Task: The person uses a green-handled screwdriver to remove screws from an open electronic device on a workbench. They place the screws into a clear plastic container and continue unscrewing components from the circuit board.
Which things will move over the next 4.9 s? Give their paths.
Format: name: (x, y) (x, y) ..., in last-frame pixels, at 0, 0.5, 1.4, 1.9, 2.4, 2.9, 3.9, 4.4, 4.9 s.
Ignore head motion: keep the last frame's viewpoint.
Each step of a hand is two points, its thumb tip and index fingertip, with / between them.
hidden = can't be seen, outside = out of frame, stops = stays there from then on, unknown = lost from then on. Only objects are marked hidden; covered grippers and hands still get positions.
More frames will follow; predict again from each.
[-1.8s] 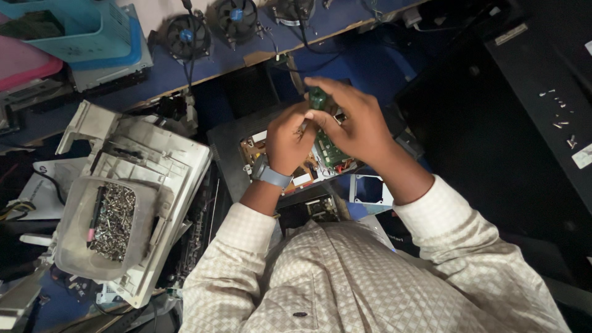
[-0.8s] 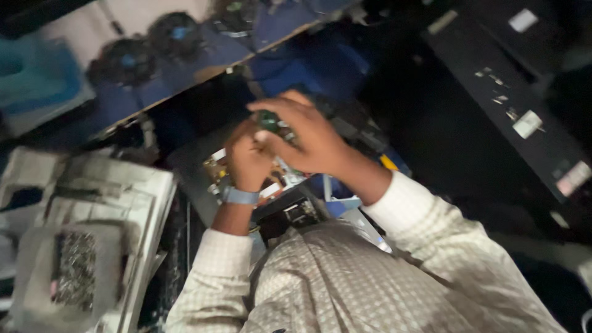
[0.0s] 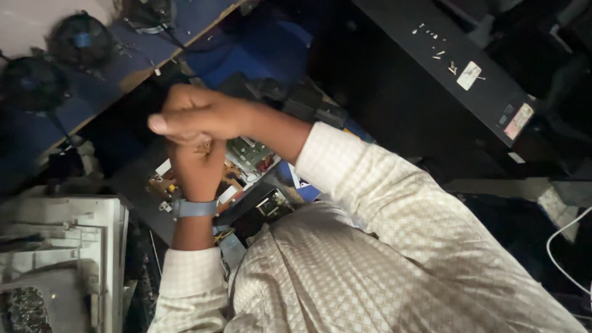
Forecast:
green-handled screwdriver: hidden hidden (184, 127) (184, 134) (186, 134) (187, 139) (181, 136) (186, 135) (175, 135)
left hand: (220, 129)/(207, 127) (202, 129)/(202, 123) (201, 120)/(181, 109) (198, 127)/(189, 122) (198, 122)/(182, 114) (201, 131)/(197, 128) (202, 132)/(183, 121) (203, 132)/(189, 119) (198, 135)/(180, 123)
right hand: (154, 122)/(204, 130) (145, 119)/(180, 135) (192, 128)/(179, 107) (191, 139)/(149, 103) (192, 144)/(157, 123) (176, 143)/(171, 113) (186, 143)/(165, 118) (190, 145)/(162, 123) (217, 123)/(188, 98)

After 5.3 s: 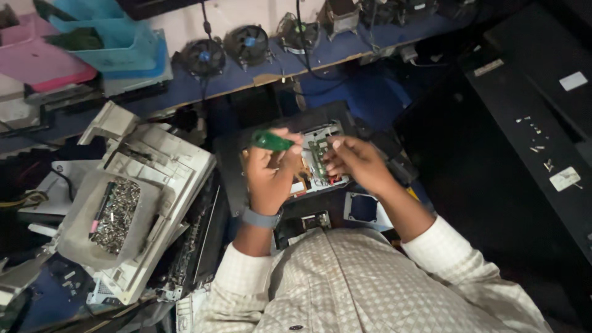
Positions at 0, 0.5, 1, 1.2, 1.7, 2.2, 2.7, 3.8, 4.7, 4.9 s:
green-handled screwdriver: (280, 143) (278, 174) (229, 211) (228, 209) (236, 212) (254, 202) (301, 157) (314, 154) hidden hidden
small metal screw: hidden (335, 175) (506, 119) (515, 122) hidden hidden hidden hidden hidden hidden
left hand: (299, 149)/(286, 133) (294, 179)/(283, 165) (247, 208)/(233, 198) (246, 206)/(231, 198) (249, 210)/(234, 201) (267, 203)/(255, 187) (302, 168)/(301, 156) (308, 165)/(309, 152) (313, 170)/(310, 165) (314, 173)/(313, 165)
right hand: (338, 145)/(328, 141) (345, 172)/(338, 166) (509, 128)/(510, 122) (519, 135)/(522, 128) (518, 132)/(523, 127) (323, 186)/(320, 167) (297, 169)/(292, 138) (306, 166)/(306, 137) (291, 150)/(303, 166) (292, 151)/(312, 170)

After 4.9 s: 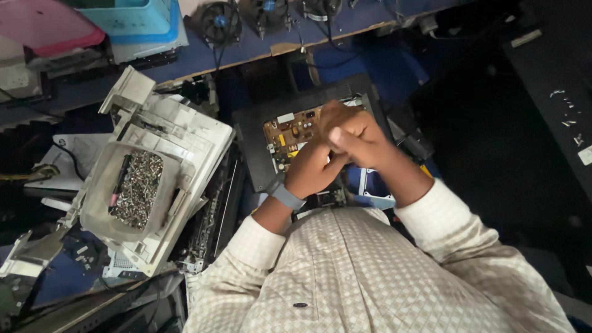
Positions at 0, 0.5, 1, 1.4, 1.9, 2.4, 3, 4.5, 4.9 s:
left hand: (345, 151)/(344, 143) (345, 146)/(343, 131) (346, 144)/(331, 139) (345, 140)/(334, 134) (350, 141)/(333, 126) (344, 143)/(340, 125) (343, 143)/(337, 121) (341, 146)/(338, 134) (337, 148)/(335, 130)
right hand: (332, 127)/(348, 148) (336, 146)/(330, 127) (347, 152)/(334, 138) (348, 158)/(331, 142) (363, 141)/(332, 133) (334, 143)/(355, 122) (337, 148)/(346, 130) (337, 155)/(338, 129) (336, 155)/(332, 125)

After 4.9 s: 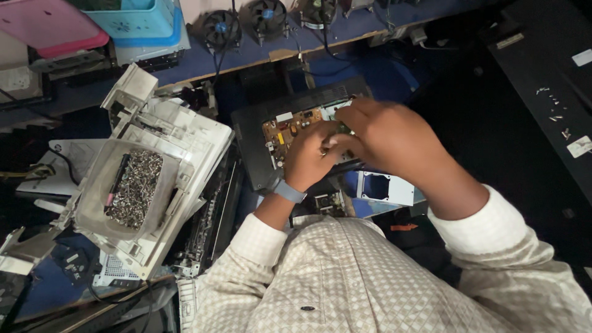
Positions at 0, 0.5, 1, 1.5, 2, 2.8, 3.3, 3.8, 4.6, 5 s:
green-handled screwdriver: (340, 130) (329, 136) (298, 141) (257, 174) (251, 184) (267, 170) (326, 90) (328, 79) (329, 82) (332, 84)
small metal screw: hidden hidden hidden (331, 153) (413, 104) hidden hidden hidden hidden hidden
left hand: (338, 145)/(336, 128) (337, 146)/(333, 132) (314, 145)/(305, 135) (275, 177)/(261, 165) (271, 188)/(255, 175) (285, 175)/(274, 159) (323, 111)/(324, 96) (323, 100)/(327, 83) (325, 101)/(326, 83) (326, 102)/(323, 91)
right hand: (339, 148)/(336, 119) (364, 145)/(360, 106) (347, 161)/(346, 147) (336, 159)/(336, 153) (420, 109)/(418, 107) (404, 112)/(408, 95) (319, 106)/(320, 74) (324, 93)/(327, 65) (324, 93)/(327, 67) (328, 97)/(325, 74)

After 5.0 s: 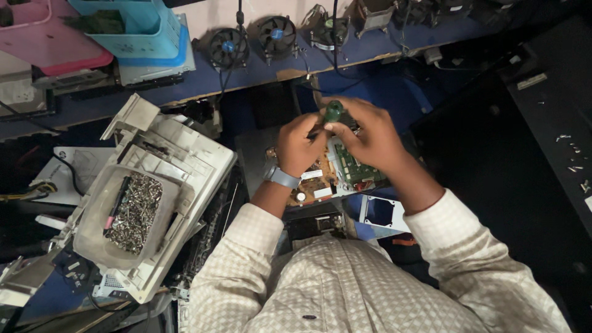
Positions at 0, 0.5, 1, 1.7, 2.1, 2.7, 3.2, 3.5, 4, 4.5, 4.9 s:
green-handled screwdriver: (334, 113) (335, 115) (333, 126) (326, 128) (327, 126) (327, 128) (331, 129) (327, 127) (329, 123) stops
left hand: (328, 128)/(325, 117) (329, 132)/(321, 121) (337, 133)/(334, 122) (337, 125)/(330, 105) (337, 125)/(333, 112) (338, 130)/(330, 119) (334, 128)/(331, 116) (333, 126)/(331, 112) (335, 128)/(330, 113) (332, 129)/(325, 119) (328, 128)/(323, 111)
right hand: (330, 128)/(327, 106) (328, 121)/(324, 111) (331, 87)/(347, 117) (347, 134)/(322, 120) (344, 136)/(330, 121) (334, 130)/(338, 111) (344, 130)/(326, 118) (344, 126)/(329, 112) (342, 135)/(329, 114) (334, 130)/(338, 106) (332, 134)/(327, 104)

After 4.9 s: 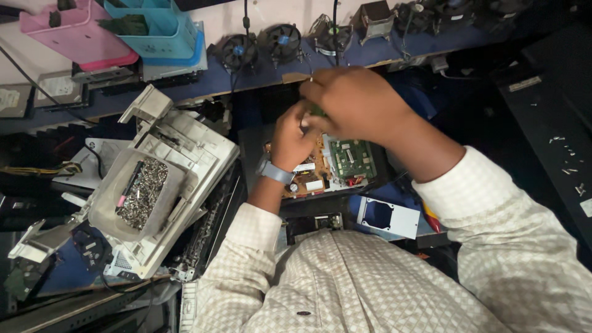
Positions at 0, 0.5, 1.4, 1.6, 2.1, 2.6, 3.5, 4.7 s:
green-handled screwdriver: (316, 112) (302, 121) (269, 150) (273, 163) (239, 196) (233, 198) (233, 128) (252, 119)
small metal screw: hidden hidden hidden (324, 168) (434, 133) hidden hidden hidden
left hand: (319, 123)/(315, 106) (317, 123)/(310, 110) (289, 154)/(273, 145) (291, 167)/(275, 156) (257, 193)/(243, 186) (251, 196)/(236, 190) (248, 129)/(240, 124) (263, 116)/(247, 128)
right hand: (315, 123)/(311, 95) (313, 127)/(294, 106) (330, 163)/(326, 147) (332, 177)/(323, 166) (445, 135)/(442, 134) (533, 125)/(536, 113) (372, 156)/(376, 149) (319, 135)/(317, 121)

